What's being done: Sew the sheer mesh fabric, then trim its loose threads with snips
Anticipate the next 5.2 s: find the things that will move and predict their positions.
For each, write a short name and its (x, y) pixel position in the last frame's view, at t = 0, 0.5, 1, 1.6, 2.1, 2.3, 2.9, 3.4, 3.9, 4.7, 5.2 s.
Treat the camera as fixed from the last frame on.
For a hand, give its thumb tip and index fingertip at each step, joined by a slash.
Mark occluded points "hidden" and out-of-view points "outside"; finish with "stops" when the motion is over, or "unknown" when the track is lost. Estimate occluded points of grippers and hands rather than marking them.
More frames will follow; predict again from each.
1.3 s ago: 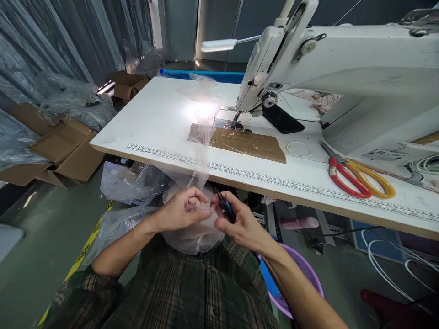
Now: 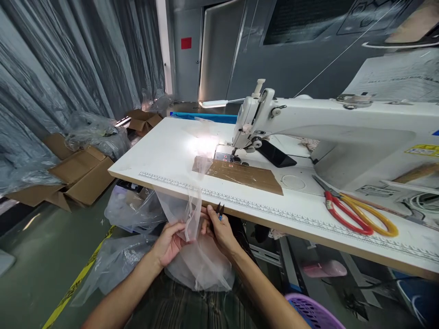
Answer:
blue-handled thread snips: (220, 213) (219, 235) (226, 262) (201, 227) (198, 228) (207, 224) (239, 244) (213, 229) (215, 238) (198, 223) (204, 228)
sheer pink mesh fabric bundle: (199, 256) (188, 249) (192, 257) (191, 258) (189, 258) (190, 258) (196, 256) (188, 240) (191, 256) (190, 257) (190, 261)
sheer pink mesh fabric strip: (197, 183) (194, 181) (201, 180) (202, 180) (201, 178) (202, 178) (202, 177) (192, 178) (195, 173) (189, 175) (189, 174)
left hand: (187, 224)/(185, 221) (158, 207)/(149, 198) (203, 232)/(200, 237) (195, 227)/(197, 229) (195, 227)/(194, 233) (198, 228)/(198, 234) (198, 207)/(192, 215) (202, 272)/(203, 274) (202, 227)/(206, 229) (190, 223)/(191, 227) (193, 233)/(193, 237)
right hand: (205, 204)/(195, 215) (194, 229)/(197, 234) (202, 256)/(205, 265) (198, 219)/(198, 236) (196, 223)/(203, 239) (201, 228)/(199, 232) (223, 241)/(228, 242) (195, 226)/(199, 241) (200, 237)/(199, 245) (198, 216)/(198, 233) (197, 232)/(196, 237)

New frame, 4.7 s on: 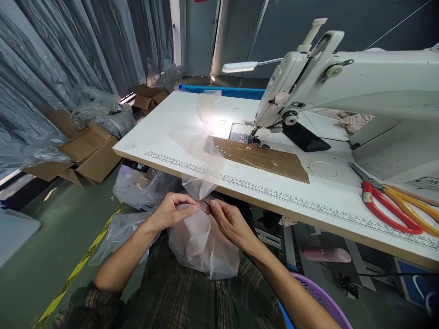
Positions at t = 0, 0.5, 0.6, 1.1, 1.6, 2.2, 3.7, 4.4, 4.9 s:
blue-handled thread snips: (209, 207) (215, 214) (219, 228) (246, 231) (214, 194) (222, 235) (199, 206) (224, 229) (234, 207)
sheer pink mesh fabric bundle: (200, 240) (200, 244) (198, 246) (206, 234) (202, 228) (194, 236) (196, 236) (201, 236) (209, 232)
sheer pink mesh fabric strip: (202, 155) (202, 155) (202, 155) (202, 155) (202, 155) (200, 160) (190, 152) stops
left hand: (200, 207)/(200, 211) (204, 217)/(203, 221) (207, 221)/(208, 224) (227, 267)/(231, 220) (228, 260)/(231, 219) (194, 197)/(200, 204) (190, 204)/(194, 209) (203, 207)/(206, 206) (223, 266)/(228, 233)
right hand: (210, 200)/(208, 217) (208, 217)/(206, 221) (209, 231)/(210, 232) (236, 226)/(240, 228) (202, 194)/(211, 187) (208, 229)/(207, 239) (197, 199)/(197, 214) (209, 224)/(214, 232) (219, 200)/(216, 202)

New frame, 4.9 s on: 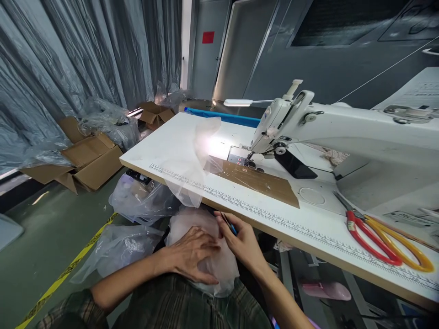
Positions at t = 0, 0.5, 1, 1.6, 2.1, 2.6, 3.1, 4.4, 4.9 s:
blue-handled thread snips: (230, 225) (222, 239) (278, 292) (293, 260) (284, 257) (287, 258) (284, 255) (209, 220) (207, 224)
sheer pink mesh fabric bundle: (204, 249) (196, 253) (217, 261) (218, 257) (217, 258) (217, 256) (215, 256) (199, 254) (198, 254)
sheer pink mesh fabric strip: (193, 169) (200, 170) (217, 168) (219, 167) (218, 168) (216, 167) (215, 167) (210, 172) (210, 172)
left hand: (217, 287)/(223, 252) (191, 222)/(198, 216) (242, 238)/(240, 238) (231, 221)/(222, 222) (230, 224)/(220, 225) (226, 219)/(217, 225) (220, 225)/(218, 223) (201, 223)/(204, 227) (202, 222)/(202, 228)
right hand: (216, 217)/(213, 219) (203, 232)/(206, 243) (251, 282)/(253, 293) (273, 252)/(260, 252) (262, 249)/(260, 253) (265, 250)/(264, 255) (267, 248)/(262, 255) (208, 214)/(208, 232) (207, 219)/(208, 235)

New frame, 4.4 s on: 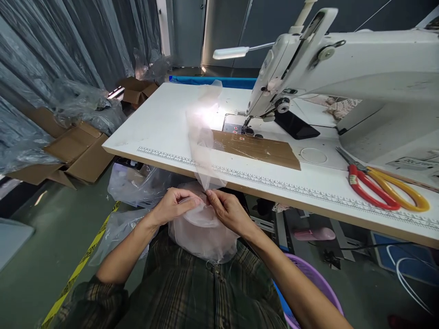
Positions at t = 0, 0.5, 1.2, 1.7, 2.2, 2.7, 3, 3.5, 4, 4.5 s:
blue-handled thread snips: (208, 196) (206, 201) (242, 231) (242, 190) (233, 200) (224, 203) (244, 205) (304, 221) (236, 213) (235, 216)
sheer pink mesh fabric strip: (204, 146) (204, 146) (204, 146) (204, 145) (194, 152) (194, 157) (191, 156) (186, 154) (188, 156) (189, 155)
left hand: (200, 201)/(204, 205) (201, 199)/(202, 206) (215, 213)/(218, 202) (215, 232)/(219, 214) (199, 182)/(194, 181) (202, 192)/(199, 185) (206, 193)/(199, 186) (196, 184)/(189, 181) (202, 186)/(194, 181) (208, 180)/(203, 178)
right hand: (207, 191)/(209, 208) (206, 196)/(209, 211) (225, 229)/(237, 235) (221, 180)/(218, 185) (214, 190)/(209, 195) (202, 195)/(201, 200) (225, 199)/(222, 203) (262, 211)/(265, 217) (219, 214)/(220, 217) (243, 206)/(221, 211)

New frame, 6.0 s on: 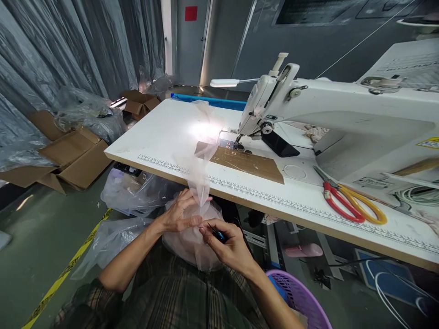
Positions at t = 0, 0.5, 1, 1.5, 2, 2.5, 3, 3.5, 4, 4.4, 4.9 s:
blue-handled thread snips: (218, 234) (210, 219) (205, 213) (201, 215) (235, 235) (226, 212) (222, 272) (202, 215) (198, 213) (204, 214) (235, 229)
sheer pink mesh fabric bundle: (194, 240) (195, 238) (194, 237) (194, 239) (203, 242) (203, 241) (196, 239) (194, 242) (193, 240) (193, 241) (197, 234)
sheer pink mesh fabric strip: (200, 164) (201, 164) (201, 164) (201, 164) (204, 164) (202, 167) (210, 166) stops
left hand: (204, 221)/(210, 213) (197, 218)/(199, 215) (194, 216)/(198, 218) (198, 219)/(197, 221) (207, 233)/(211, 217) (198, 228)/(203, 214) (201, 217)/(205, 220) (194, 214)/(199, 216) (191, 210)/(194, 215) (195, 215)/(198, 219) (189, 183)/(184, 184)
right hand: (200, 230)/(197, 235) (210, 211)/(204, 226) (202, 208)/(202, 223) (200, 214)/(202, 223) (222, 224)/(224, 226) (209, 205)/(206, 208) (205, 271)/(208, 282) (202, 207)/(198, 223) (199, 208)/(198, 222) (199, 217)/(197, 224) (217, 225)/(225, 226)

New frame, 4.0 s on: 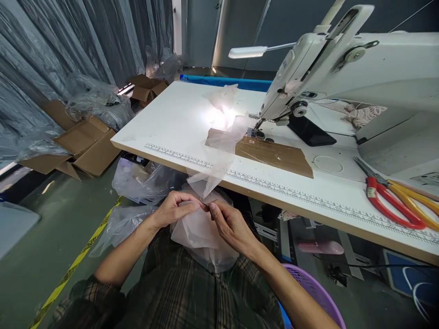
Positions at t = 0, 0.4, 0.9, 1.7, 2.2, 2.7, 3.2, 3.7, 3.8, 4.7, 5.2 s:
blue-handled thread snips: (208, 207) (215, 209) (249, 226) (227, 200) (226, 253) (212, 203) (209, 204) (216, 209) (223, 220) (225, 191) (220, 211)
sheer pink mesh fabric bundle: (202, 236) (202, 236) (207, 229) (208, 234) (200, 233) (204, 237) (202, 237) (201, 238) (200, 239) (209, 235) (197, 228)
sheer pink mesh fabric strip: (219, 154) (219, 153) (221, 153) (215, 155) (225, 149) (226, 152) (222, 155) (223, 154) (223, 154) (205, 157) (206, 154)
left hand: (200, 205)/(204, 209) (205, 209)/(208, 213) (198, 175)/(193, 176) (185, 196)/(184, 195) (206, 205)/(215, 209) (202, 204)/(205, 205) (201, 202)/(205, 206) (206, 205)/(207, 211) (208, 207)/(208, 212) (197, 202)/(196, 200) (174, 188)/(169, 178)
right hand: (209, 203)/(207, 216) (209, 213)/(207, 218) (229, 220)/(237, 222) (209, 191)/(209, 204) (206, 249)/(201, 260) (214, 197)/(211, 214) (210, 198)/(207, 212) (205, 211)/(206, 214) (207, 222)/(214, 228) (215, 183)/(207, 193) (205, 201)/(201, 209)

